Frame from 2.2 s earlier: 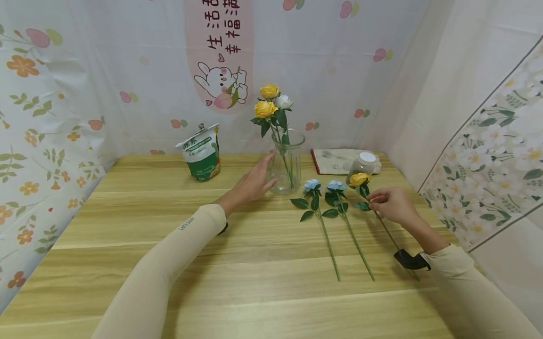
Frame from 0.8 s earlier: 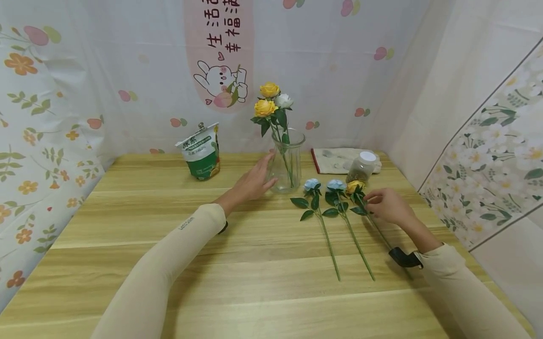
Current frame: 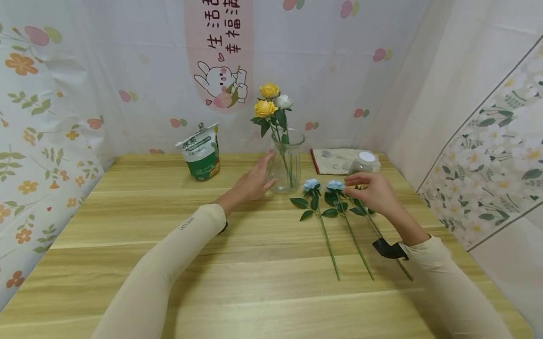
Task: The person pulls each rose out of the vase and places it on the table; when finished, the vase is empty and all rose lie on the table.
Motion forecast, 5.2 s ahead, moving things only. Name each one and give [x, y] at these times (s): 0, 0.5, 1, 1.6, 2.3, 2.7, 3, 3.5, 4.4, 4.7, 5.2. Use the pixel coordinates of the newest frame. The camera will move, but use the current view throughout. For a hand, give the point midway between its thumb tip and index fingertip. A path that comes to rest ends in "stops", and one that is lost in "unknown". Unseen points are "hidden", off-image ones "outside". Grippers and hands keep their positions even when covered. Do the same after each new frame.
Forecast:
yellow rose: [276, 134] [276, 134] [276, 134] [276, 134] [276, 134] [275, 136] [277, 139] [284, 146] [298, 111] [310, 98] [342, 92]
right hand: [348, 186] [327, 174] [306, 156] [286, 144] [270, 145] [279, 140] [280, 141] [284, 139] [298, 114] [310, 101] [342, 93]

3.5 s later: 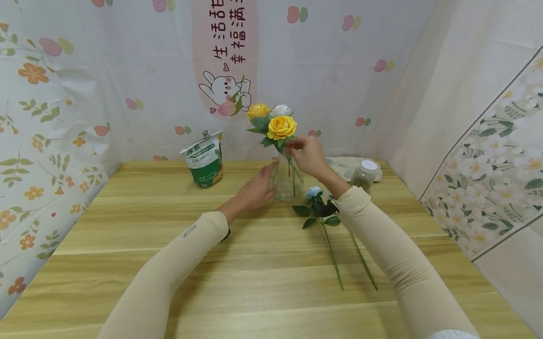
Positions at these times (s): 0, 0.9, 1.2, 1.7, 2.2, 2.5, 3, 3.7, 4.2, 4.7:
yellow rose: [287, 153] [301, 119] [313, 106] [346, 101] [369, 120] [382, 133] [397, 161] [399, 195] [399, 198] [397, 202]
right hand: [288, 147] [301, 122] [314, 109] [345, 102] [371, 121] [384, 137] [401, 163] [404, 192] [403, 198] [402, 200]

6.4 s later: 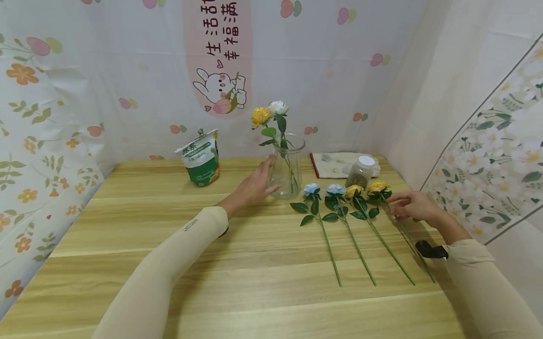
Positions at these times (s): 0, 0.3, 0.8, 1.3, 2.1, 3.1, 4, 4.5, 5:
right hand: [394, 206] [396, 205] [397, 203] [371, 195] [303, 167] [271, 148] [280, 140] [288, 133] [283, 142]

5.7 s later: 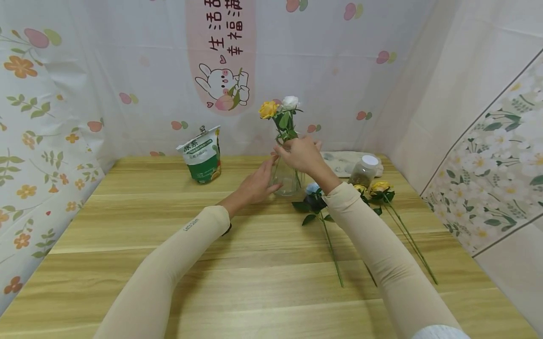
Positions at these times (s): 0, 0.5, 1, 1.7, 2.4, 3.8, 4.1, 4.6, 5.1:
yellow rose: [278, 132] [280, 132] [276, 132] [278, 138] [296, 122] [320, 132] [323, 143] [319, 174] [307, 196]
right hand: [281, 146] [284, 147] [283, 150] [285, 143] [296, 128] [315, 149] [317, 170] [317, 198] [307, 218]

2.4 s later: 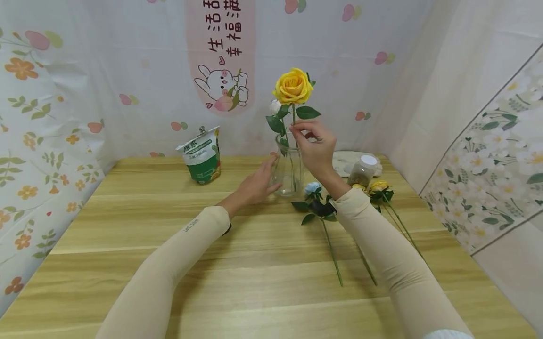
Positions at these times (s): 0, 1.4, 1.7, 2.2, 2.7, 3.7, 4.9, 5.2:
yellow rose: [294, 122] [317, 132] [321, 143] [316, 174] [305, 196] [295, 220] [292, 225] [292, 224]
right hand: [294, 128] [314, 149] [316, 170] [316, 197] [306, 218] [296, 239] [295, 239] [295, 223]

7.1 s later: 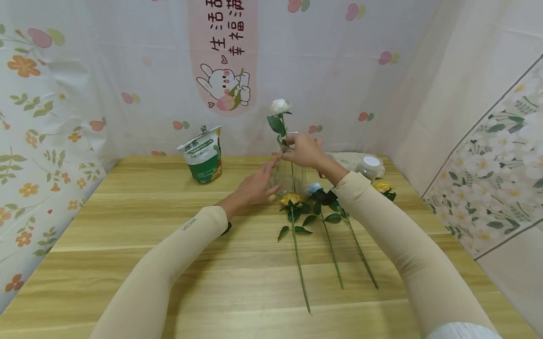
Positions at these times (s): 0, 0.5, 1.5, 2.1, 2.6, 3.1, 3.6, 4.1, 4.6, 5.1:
white rose: [284, 133] [281, 134] [297, 98] [305, 80] [306, 78] [296, 110] [281, 166] [278, 202] [275, 207] [275, 221]
right hand: [284, 149] [283, 147] [293, 111] [306, 90] [302, 90] [295, 125] [286, 176] [281, 210] [279, 219] [279, 235]

